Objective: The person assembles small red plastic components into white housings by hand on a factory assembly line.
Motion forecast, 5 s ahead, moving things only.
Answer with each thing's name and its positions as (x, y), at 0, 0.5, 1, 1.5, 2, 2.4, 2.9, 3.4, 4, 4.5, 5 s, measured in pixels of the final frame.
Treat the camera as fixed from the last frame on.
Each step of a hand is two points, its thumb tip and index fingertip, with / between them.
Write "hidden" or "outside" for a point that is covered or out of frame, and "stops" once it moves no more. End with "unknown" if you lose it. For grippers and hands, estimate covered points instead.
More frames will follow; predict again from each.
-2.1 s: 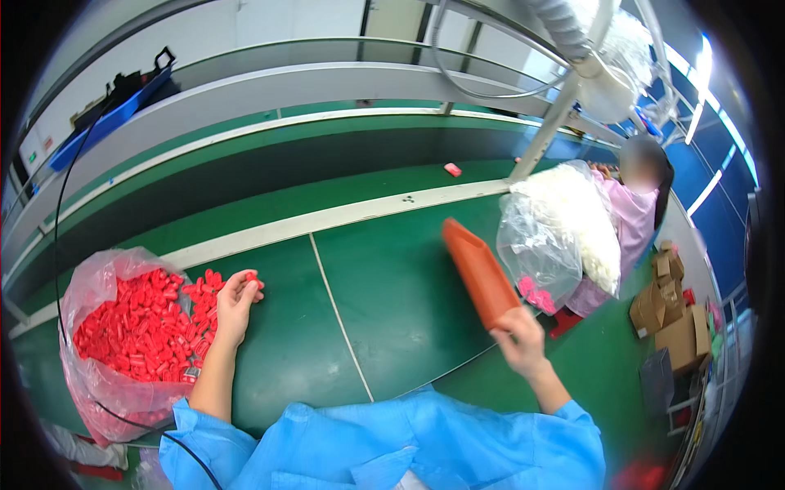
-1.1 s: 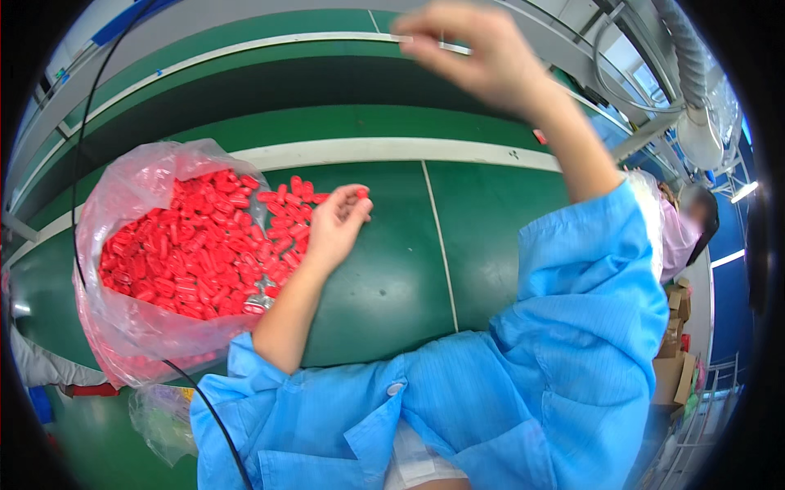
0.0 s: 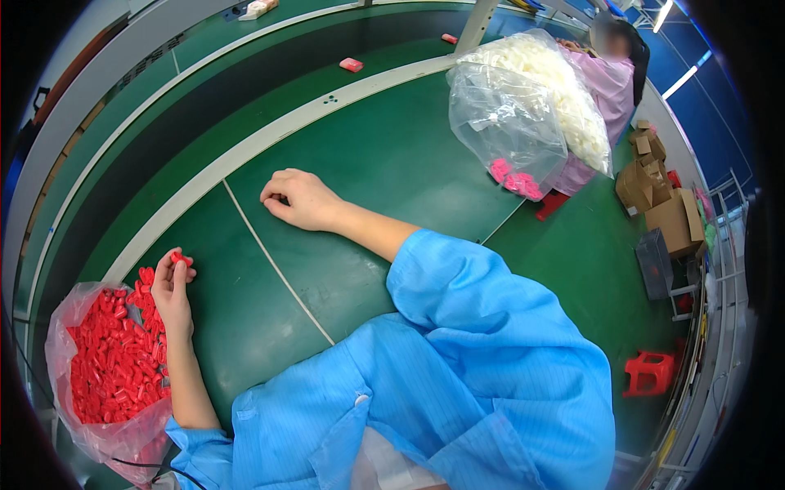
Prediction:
red and white housing: (351, 65) (351, 65) (264, 99) (210, 203) (207, 206) (207, 209) (196, 200) (189, 162) (163, 171) stops
red and white housing: (449, 38) (449, 38) (449, 38) (449, 38) (449, 38) (449, 38) (449, 38) (449, 38) (449, 38) (449, 38) (379, 67)
small red plastic cap: (182, 258) (214, 226) (210, 212) (217, 212) (218, 215) (222, 217) hidden hidden hidden hidden hidden
small red plastic cap: hidden hidden hidden hidden hidden hidden hidden hidden (222, 224) (202, 221) (210, 226)
left hand: (181, 261)/(181, 249) (213, 231)/(213, 217) (210, 216)/(213, 205) (219, 221)/(217, 209) (220, 223)/(217, 213) (224, 227)/(219, 214) (226, 224)/(206, 196) (200, 248)/(197, 232) (230, 232)/(223, 218) (198, 223)/(204, 211) (209, 230)/(212, 217)
right hand: (272, 203)/(271, 203) (323, 90)/(323, 87) (269, 97)/(272, 98) (232, 207)/(232, 208) (234, 211)/(230, 207) (236, 215)/(233, 208) (227, 195)/(224, 192) (199, 147)/(212, 142) (224, 215)/(223, 213) (224, 183)/(227, 191) (406, 51)/(408, 44)

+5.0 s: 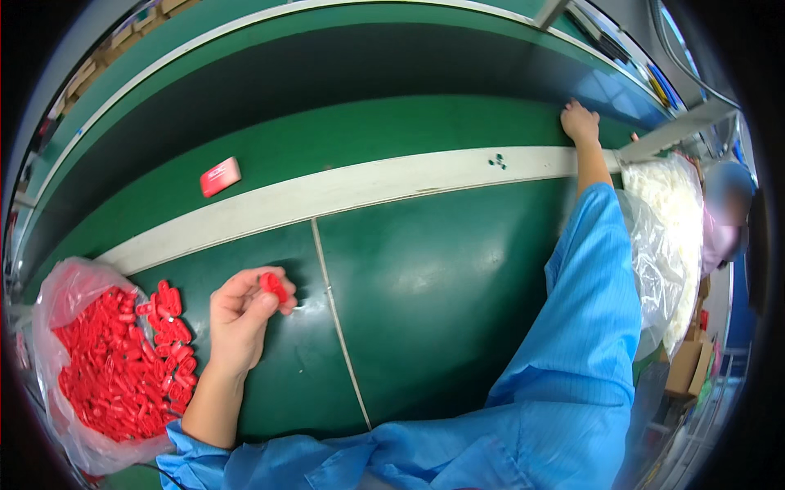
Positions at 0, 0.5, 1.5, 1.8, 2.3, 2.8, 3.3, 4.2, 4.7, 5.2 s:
red and white housing: (511, 155) (370, 203) (283, 311) (283, 305) (288, 312) (253, 379) (261, 326) (284, 298) (291, 296) (293, 296)
small red plastic cap: (273, 288) (274, 277) (288, 280) (287, 278) (294, 281) hidden hidden hidden hidden hidden
left hand: (272, 296)/(278, 271) (274, 287)/(276, 260) (291, 293)/(288, 269) (292, 293)/(283, 264) (297, 297)/(298, 275) (204, 285)/(292, 244) (248, 272)/(270, 245) (288, 290)/(289, 266) (289, 295)/(291, 271) (291, 296)/(294, 273)
right hand: (567, 110)/(569, 101) (369, 177)/(360, 177) (317, 287)/(308, 265) (314, 288)/(309, 262) (311, 293)/(311, 291) (281, 352)/(293, 340) (292, 288)/(296, 296) (302, 284)/(310, 277) (307, 288)/(313, 277) (307, 290)/(313, 281)

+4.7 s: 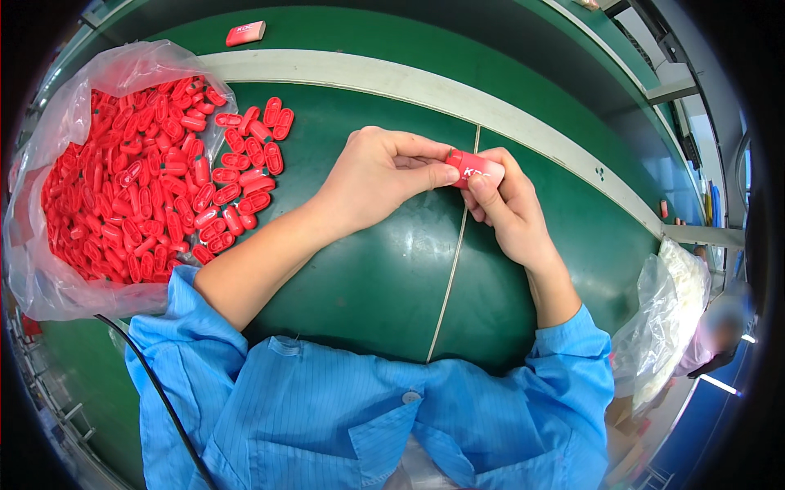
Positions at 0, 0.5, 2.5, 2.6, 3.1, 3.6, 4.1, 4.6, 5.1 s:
red and white housing: (476, 170) (477, 171) (467, 169) (463, 170) (480, 150) (417, 34) (381, 20) stops
red and white housing: (664, 208) (664, 208) (664, 208) (664, 208) (664, 208) (664, 208) (644, 164) (464, 168) (509, 140)
bunch of red plastic caps: (248, 162) (248, 162) (248, 162) (248, 162) (248, 162) (256, 150) (264, 137) (408, 161) (381, 193)
left hand: (449, 173)/(451, 156) (451, 175)/(452, 159) (435, 203)/(446, 134) (434, 202)/(448, 139) (449, 144)/(447, 112) (397, 27)/(387, 17) (285, 151)/(269, 99) (425, 179)/(418, 132) (425, 111)/(426, 95)
right hand: (472, 176)/(469, 172) (472, 177)/(468, 175) (458, 173)/(464, 165) (455, 174)/(468, 162) (464, 163)/(469, 131) (621, 143)/(622, 133) (637, 158)/(641, 154) (486, 135)/(480, 120) (489, 146)/(492, 139)

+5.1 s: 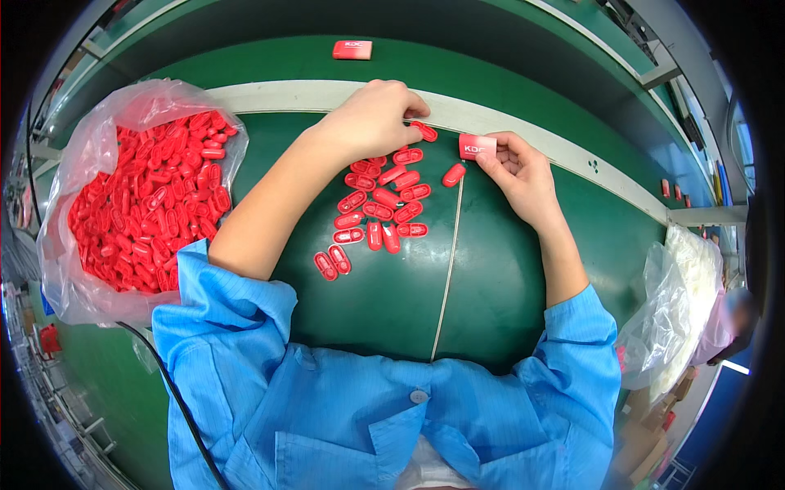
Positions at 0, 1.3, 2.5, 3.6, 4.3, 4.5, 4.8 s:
red and white housing: (477, 147) (431, 90) (423, 93) (424, 104) (408, 110) (395, 108) (384, 109)
small red plastic cap: (424, 130) (416, 96) (417, 96) hidden hidden hidden hidden
left hand: (417, 126)/(417, 111) (414, 106)/(415, 88) (418, 107)/(421, 87) (422, 123)/(420, 102) (438, 130)/(428, 97) (452, 110)/(429, 73) (443, 109)/(421, 73)
right hand: (479, 152)/(482, 145) (441, 109)/(436, 102) (431, 120)/(427, 113) (432, 122)/(436, 119) (438, 113)/(440, 115) (442, 113)/(440, 112) (431, 137)/(428, 124)

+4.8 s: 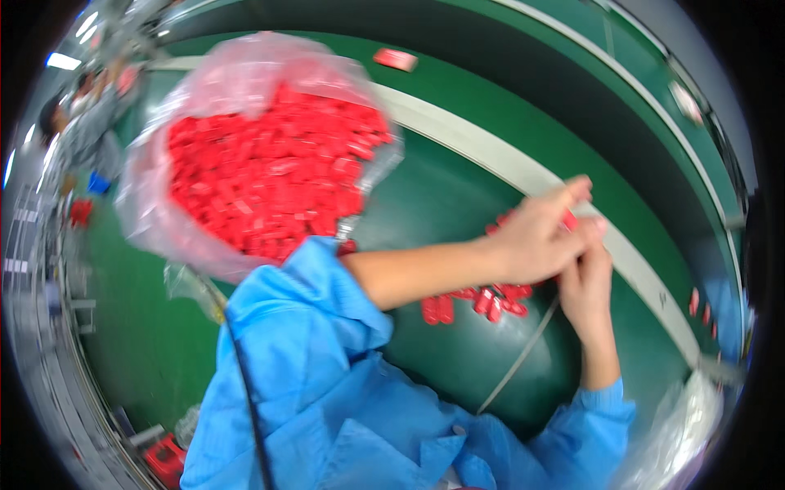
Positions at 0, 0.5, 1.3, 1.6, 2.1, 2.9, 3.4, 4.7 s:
red and white housing: (570, 222) (589, 222) (593, 221) (592, 222) (571, 229) (589, 263) (597, 219) (558, 141)
red and white housing: (694, 301) (694, 301) (694, 301) (694, 301) (694, 301) (694, 301) (694, 301) (642, 264)
left hand: (597, 232)/(588, 183) (574, 185)/(580, 185) (587, 197)/(586, 198) (584, 198)/(586, 199) (585, 156)/(598, 193) (609, 183)/(610, 243) (586, 198)/(587, 194) (547, 232)/(557, 224)
right hand: (571, 244)/(572, 230) (588, 223)/(577, 225) (601, 221)/(587, 225) (602, 221)/(587, 224) (573, 232)/(563, 228) (573, 255)/(579, 242) (597, 221)/(588, 220) (639, 257)/(638, 243)

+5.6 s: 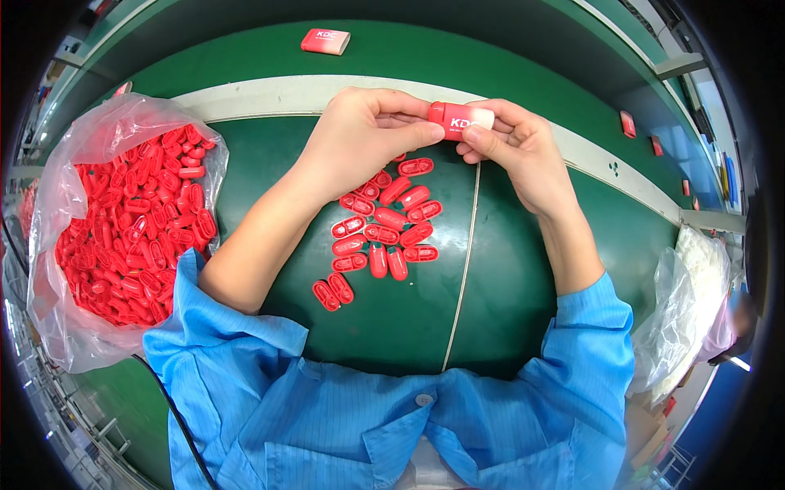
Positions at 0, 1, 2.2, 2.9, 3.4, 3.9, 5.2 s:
red and white housing: (467, 121) (468, 119) (325, 55) stops
red and white housing: (628, 124) (628, 124) (575, 101) (467, 115) (470, 118) (463, 119) (406, 49)
small red plastic cap: hidden hidden (388, 152) (432, 96) (437, 108) (439, 109) (383, 31)
left hand: (435, 132)/(435, 116) (441, 133)/(436, 102) (378, 148)/(385, 128) (433, 109)/(438, 96) (438, 121)/(441, 103) (439, 125)/(440, 100) (383, 39)/(377, 29)
right hand: (466, 128)/(457, 115) (464, 136)/(460, 115) (572, 90)/(571, 90) (464, 126)/(452, 108) (468, 126)/(460, 108) (467, 130)/(463, 106) (423, 62)/(431, 39)

